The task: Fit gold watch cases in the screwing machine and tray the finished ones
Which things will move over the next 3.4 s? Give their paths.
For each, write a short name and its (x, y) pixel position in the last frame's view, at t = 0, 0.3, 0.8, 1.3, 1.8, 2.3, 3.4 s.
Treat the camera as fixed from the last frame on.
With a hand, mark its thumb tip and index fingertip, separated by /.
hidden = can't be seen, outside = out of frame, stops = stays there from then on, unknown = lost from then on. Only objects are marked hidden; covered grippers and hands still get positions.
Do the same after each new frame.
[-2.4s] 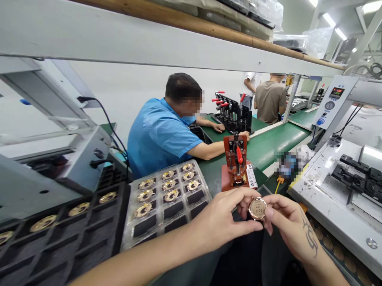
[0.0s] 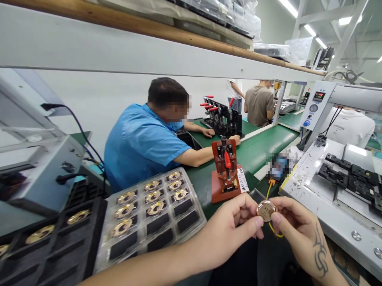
gold watch case: (266, 211) (268, 213) (269, 215) (274, 216) (279, 216) (283, 216) (282, 218)
left hand: (271, 219)/(258, 220) (269, 217)/(260, 224) (271, 221)/(260, 229) (271, 220)/(260, 231) (273, 223)/(263, 233) (277, 221)/(267, 232) (278, 223)/(268, 232)
right hand: (271, 213)/(266, 206) (274, 215)/(269, 207) (275, 217)/(270, 210) (278, 216)/(273, 209) (279, 219)/(276, 211) (282, 221)/(278, 212) (283, 223)/(277, 213)

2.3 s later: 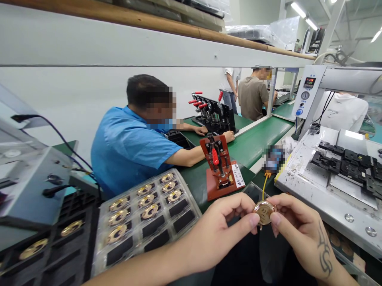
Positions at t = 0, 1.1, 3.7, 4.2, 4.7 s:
gold watch case: (264, 212) (264, 214) outside outside hidden
gold watch case: (174, 196) (174, 196) (174, 196) (173, 200) (230, 197)
left hand: (263, 215)/(254, 227) (264, 217)/(256, 227) outside (175, 197)/(168, 202) (220, 194)/(225, 199)

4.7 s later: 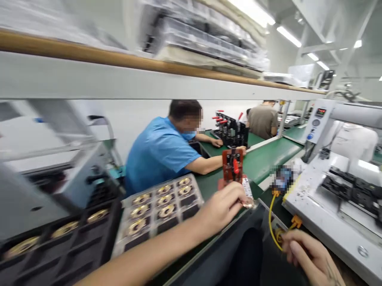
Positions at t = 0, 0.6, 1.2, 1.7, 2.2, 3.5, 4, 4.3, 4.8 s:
gold watch case: (248, 203) (368, 234) outside outside outside outside stops
gold watch case: hidden outside outside outside outside (307, 250) (303, 245) (304, 244) (318, 249)
round gold case back: hidden hidden hidden hidden hidden hidden hidden (306, 260) (345, 284)
left hand: (239, 200)/(243, 205) (352, 223)/(372, 225) outside outside outside (297, 265)/(304, 255) (299, 262)/(302, 254) (300, 261)/(303, 253) (319, 272)/(316, 254)
right hand: (290, 239)/(281, 226) (360, 246)/(357, 227) outside outside outside (361, 281)/(355, 273) (309, 252)/(303, 242) (305, 265)/(296, 259) (346, 282)/(340, 277)

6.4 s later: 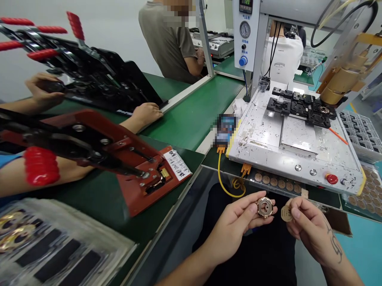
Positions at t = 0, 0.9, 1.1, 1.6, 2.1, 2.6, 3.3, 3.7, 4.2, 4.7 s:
gold watch case: (265, 207) (265, 210) (266, 210) (267, 211) (268, 211) (262, 205) (257, 207) (240, 212) (215, 189) (171, 179)
round gold case back: (286, 213) (283, 213) (277, 212) (268, 212) (268, 212) (263, 207) (257, 208) (241, 211) (218, 186) (175, 177)
red toggle press lever: (41, 165) (41, 165) (41, 165) (41, 165) (41, 165) (41, 165) (41, 165) (41, 165) (35, 171) (29, 169)
left hand: (260, 205)/(267, 193) (260, 208)/(268, 194) (261, 208)/(269, 195) (264, 210)/(271, 196) (268, 215)/(274, 197) (260, 209)/(261, 185) (255, 211)/(258, 211) (242, 213)/(243, 212) (65, 160)/(48, 200) (73, 184)/(71, 191)
right hand: (292, 207)/(294, 217) (288, 206)/(290, 219) (282, 207)/(285, 218) (273, 208)/(276, 218) (272, 209)/(276, 218) (266, 208)/(264, 209) (259, 208)/(259, 209) (248, 218)/(235, 205) (216, 197)/(215, 177) (170, 187)/(169, 174)

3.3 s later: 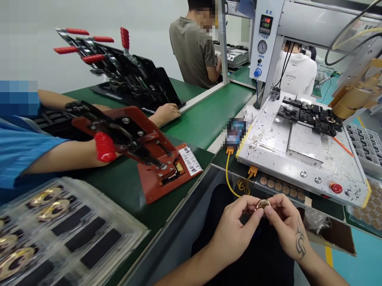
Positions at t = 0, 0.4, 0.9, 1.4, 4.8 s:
gold watch case: (263, 206) (250, 205) (234, 178) (196, 169) (169, 176)
gold watch case: (15, 262) (15, 262) hidden hidden (45, 234)
round gold case back: (263, 207) (249, 207) (230, 181) (191, 171) hidden
left hand: (261, 209)/(264, 210) (249, 209)/(251, 208) (138, 142)/(116, 171) (115, 166)/(112, 172) (22, 241)/(21, 242)
right hand: (265, 206)/(264, 209) (255, 215)/(244, 200) (228, 191)/(228, 172) (187, 179)/(187, 167) (227, 207)/(227, 207)

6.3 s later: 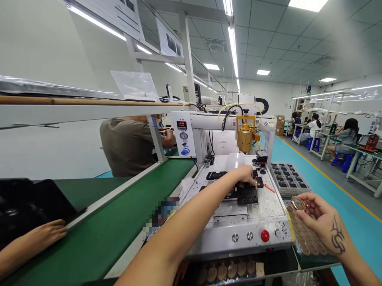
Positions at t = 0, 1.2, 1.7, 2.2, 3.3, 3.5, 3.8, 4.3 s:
gold watch case: (254, 180) (213, 199) (213, 285) outside (246, 278) outside outside outside
gold watch case: (298, 203) (253, 181) (250, 171) stops
left hand: (257, 181)/(254, 179) (217, 207)/(220, 195) outside/(216, 278) outside outside/(251, 276) outside/(243, 278) outside outside
right hand: (294, 209)/(296, 199) (251, 182)/(252, 182) (282, 228)/(291, 222) (261, 277)/(258, 280) outside (266, 284)/(265, 276) outside outside

